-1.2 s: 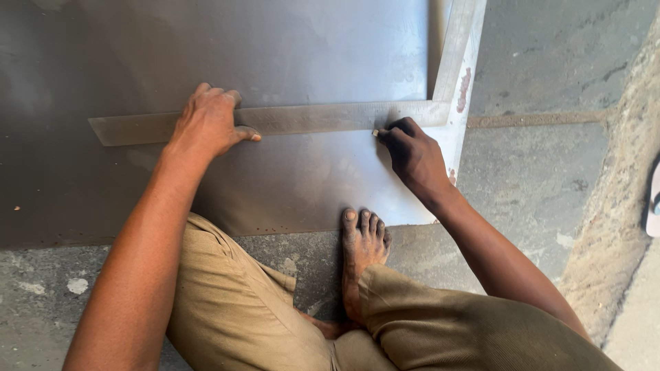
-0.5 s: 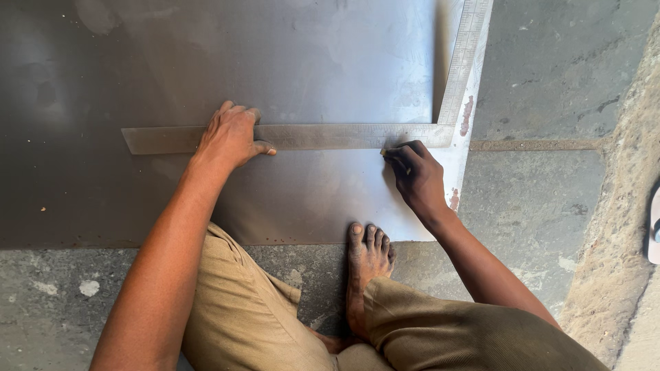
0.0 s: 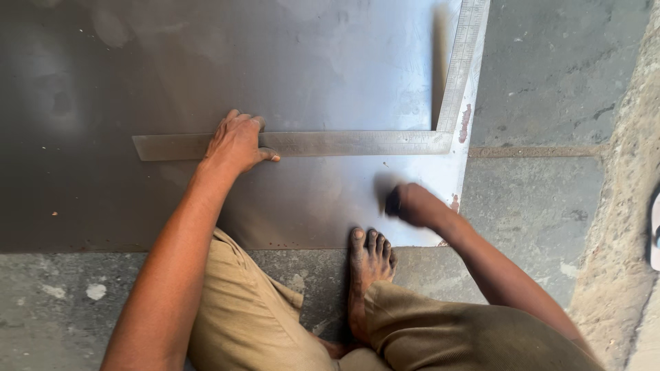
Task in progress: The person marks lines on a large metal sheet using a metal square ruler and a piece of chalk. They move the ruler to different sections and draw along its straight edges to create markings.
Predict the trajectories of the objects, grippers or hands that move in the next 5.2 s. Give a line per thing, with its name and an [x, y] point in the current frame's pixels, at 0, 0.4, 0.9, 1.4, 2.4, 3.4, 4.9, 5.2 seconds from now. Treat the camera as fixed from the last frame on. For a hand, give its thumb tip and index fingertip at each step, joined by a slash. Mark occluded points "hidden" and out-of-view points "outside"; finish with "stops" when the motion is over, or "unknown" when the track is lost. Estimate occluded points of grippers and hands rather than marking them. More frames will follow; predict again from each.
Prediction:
small piece of chalk: [384, 166] [383, 171] [377, 158] hidden hidden [366, 156] [359, 174] [390, 161]
right hand: [389, 197]/[383, 196] [386, 180]/[385, 173] [384, 165]/[382, 160] [385, 186]/[384, 184] [380, 189]/[376, 189] [373, 160]/[373, 159] [366, 180]/[365, 176] [397, 171]/[397, 160]

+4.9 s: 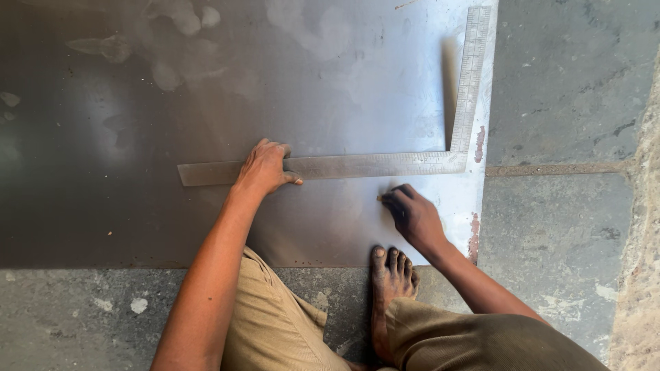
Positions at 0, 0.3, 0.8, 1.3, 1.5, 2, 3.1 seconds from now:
L-shaped metal square ruler: [367, 165] [366, 165] [286, 174] [296, 172] [297, 171] [303, 171] [304, 169]
small piece of chalk: [379, 197] [409, 184] [440, 151] [442, 164] [431, 164] [400, 185] [389, 181]
left hand: [300, 186]/[286, 163] [297, 185]/[282, 159] [224, 194]/[208, 168] [235, 191]/[220, 167] [237, 190]/[222, 167] [242, 189]/[223, 164] [243, 187]/[226, 158]
right hand: [386, 203]/[385, 199] [417, 194]/[416, 183] [441, 158]/[444, 148] [441, 171]/[444, 161] [432, 173]/[434, 163] [405, 193]/[405, 185] [394, 189]/[393, 184]

